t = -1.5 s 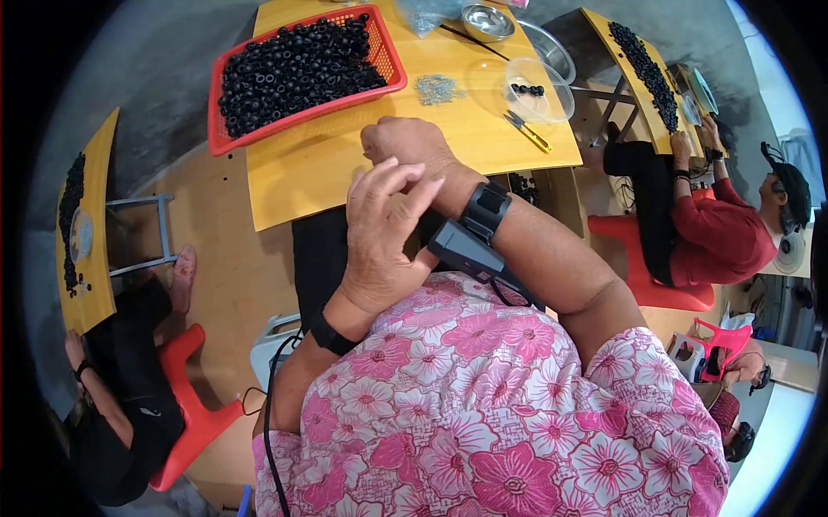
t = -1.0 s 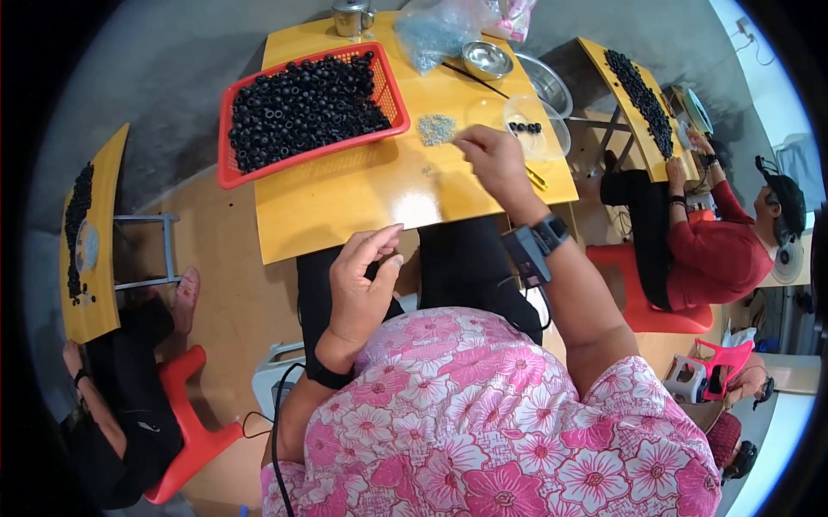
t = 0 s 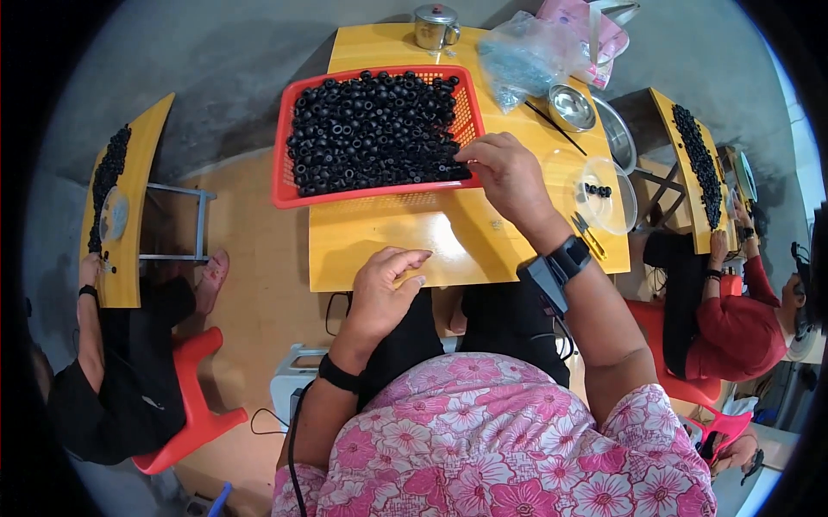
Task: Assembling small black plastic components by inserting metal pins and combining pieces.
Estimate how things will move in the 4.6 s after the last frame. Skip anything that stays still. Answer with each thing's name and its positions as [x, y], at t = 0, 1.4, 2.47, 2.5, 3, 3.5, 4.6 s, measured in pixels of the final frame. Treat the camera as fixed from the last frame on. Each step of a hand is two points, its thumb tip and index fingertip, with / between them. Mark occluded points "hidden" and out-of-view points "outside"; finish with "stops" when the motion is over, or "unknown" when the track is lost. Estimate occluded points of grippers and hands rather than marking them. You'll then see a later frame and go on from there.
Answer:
left hand: [414, 280]/[424, 257] [420, 279]/[426, 255] [436, 292]/[451, 284] [436, 291]/[451, 283] [432, 291]/[440, 287] stops
right hand: [476, 162]/[470, 155] [399, 154]/[386, 143] [462, 297]/[454, 280] [463, 297]/[455, 280] [472, 278]/[469, 270] [500, 228]/[505, 227] [504, 228]/[502, 223]

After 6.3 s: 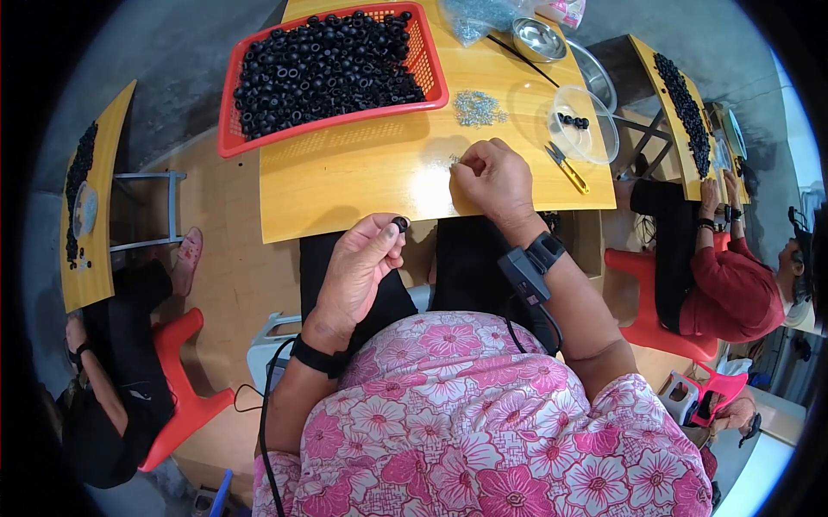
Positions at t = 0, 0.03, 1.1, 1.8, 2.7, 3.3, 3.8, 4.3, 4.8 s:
round black plastic shell: [400, 224] [400, 224] [396, 224] [401, 230] [430, 231] [434, 247] [435, 250] [422, 242] [409, 234]
left hand: [388, 230]/[402, 221] [388, 229]/[402, 222] [387, 229]/[399, 221] [392, 234]/[403, 228] [418, 234]/[427, 237] [427, 249]/[438, 241] [429, 254]/[433, 249] [428, 256]/[434, 256] [401, 237]/[411, 235]
right hand: [466, 167]/[470, 166] [467, 167]/[471, 165] [495, 146]/[493, 137] [470, 174]/[469, 163] [464, 235]/[458, 233] [454, 243]/[454, 233] [449, 262]/[448, 247] [433, 256]/[434, 238] [439, 179]/[438, 175]

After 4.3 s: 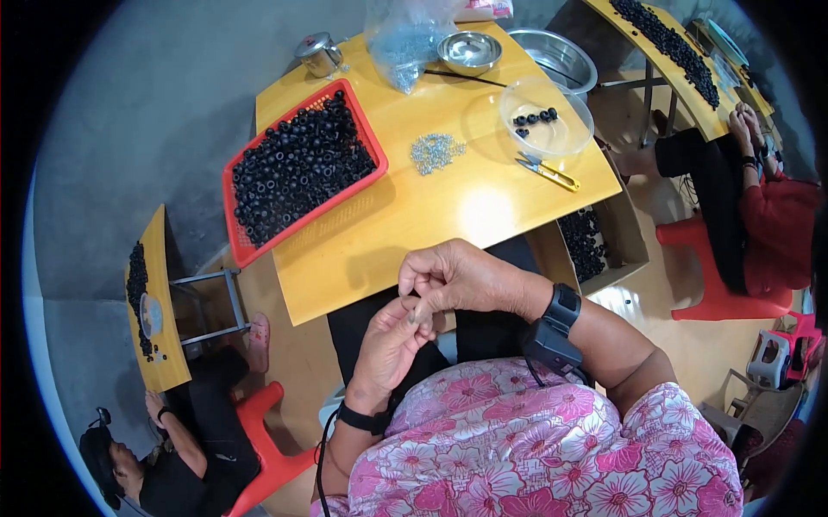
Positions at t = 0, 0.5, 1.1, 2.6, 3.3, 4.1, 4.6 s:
round black plastic shell: [411, 301] [397, 297] [375, 290] [382, 319] [394, 333] [392, 327] [390, 324]
small black plastic insert: hidden hidden hidden [401, 299] [400, 323] [394, 322] [390, 320]
left hand: [413, 314]/[424, 311] [390, 301]/[401, 296] [367, 296]/[379, 290] [371, 326]/[386, 320] [382, 341]/[397, 328] [384, 337]/[396, 322] [388, 334]/[392, 319]
right hand: [417, 312]/[415, 296] [399, 243]/[399, 239] [372, 157]/[356, 153] [411, 294]/[396, 283] [410, 324]/[404, 311] [404, 323]/[402, 316] [401, 324]/[400, 321]

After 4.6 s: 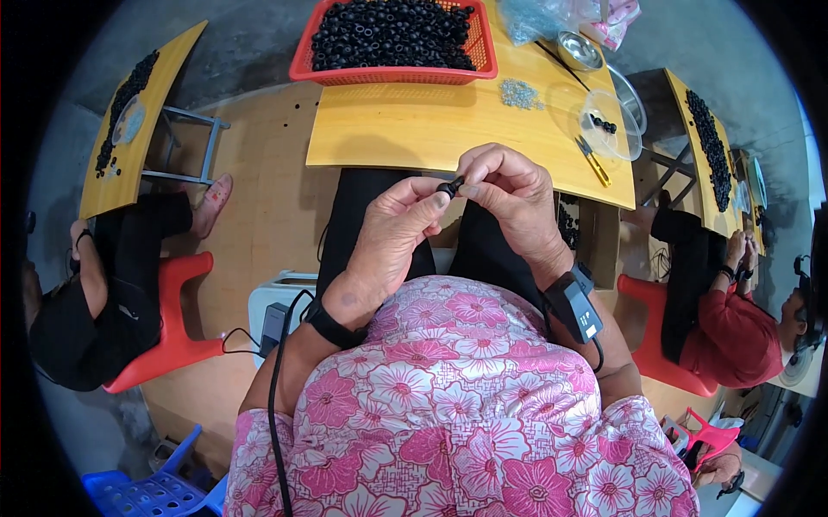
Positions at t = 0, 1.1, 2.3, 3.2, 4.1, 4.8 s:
small black plastic insert: [458, 182] [457, 181] [447, 183] [446, 188] [445, 192] [439, 191]
right hand: [465, 192]/[470, 185] [464, 191]/[471, 186] [457, 191]/[454, 177] [457, 188]/[449, 164] [462, 184]/[441, 179] [451, 186]/[438, 182]

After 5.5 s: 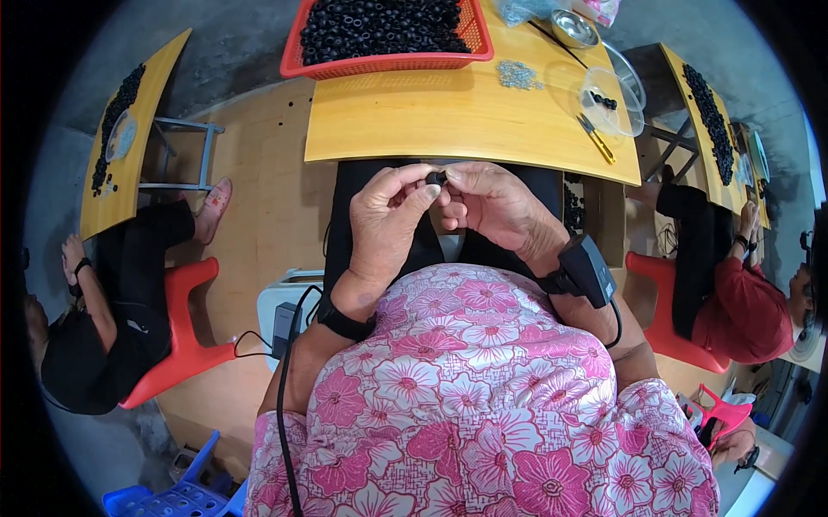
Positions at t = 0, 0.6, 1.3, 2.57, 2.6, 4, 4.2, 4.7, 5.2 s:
right hand: [453, 167]/[441, 191] [453, 168]/[437, 184] [448, 172]/[440, 190] [451, 191]/[441, 181] [451, 190]/[441, 181] [450, 177]/[442, 199] [449, 178]/[441, 197] [446, 181]/[440, 199] [441, 192]/[427, 199]

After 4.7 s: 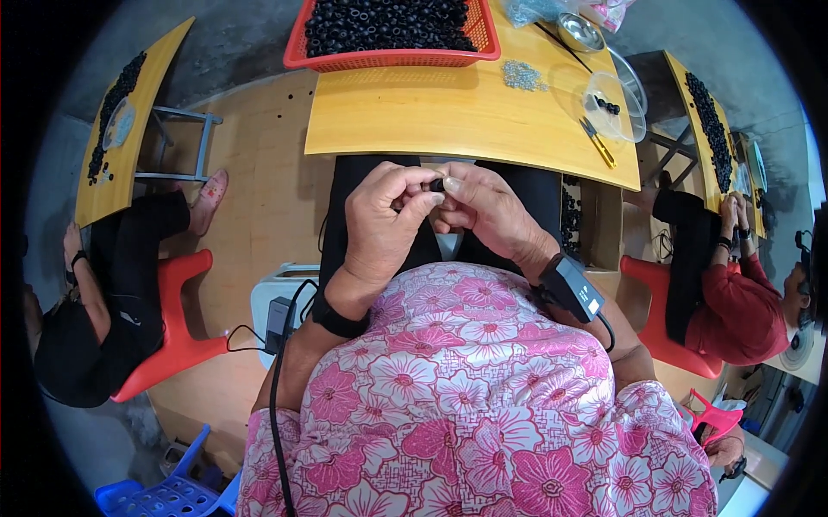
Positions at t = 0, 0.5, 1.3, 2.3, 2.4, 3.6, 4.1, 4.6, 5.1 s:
round black plastic shell: [436, 186] [436, 190] [440, 192] [518, 134] [529, 126] [623, 107] hidden hidden hidden
left hand: [433, 196]/[433, 173] [444, 194]/[445, 170] [458, 210]/[447, 166] [441, 208]/[438, 158] [433, 209]/[432, 160] [426, 199]/[432, 162] [417, 193]/[423, 157] [400, 189]/[405, 157] [402, 181]/[407, 148]
right hand: [449, 179]/[441, 197] [444, 190]/[429, 197] [443, 207]/[436, 188] [521, 144]/[514, 132] [533, 137]/[525, 125] [627, 103]/[629, 101] [496, 39]/[487, 27] [440, 42]/[427, 41] [446, 42]/[437, 38]

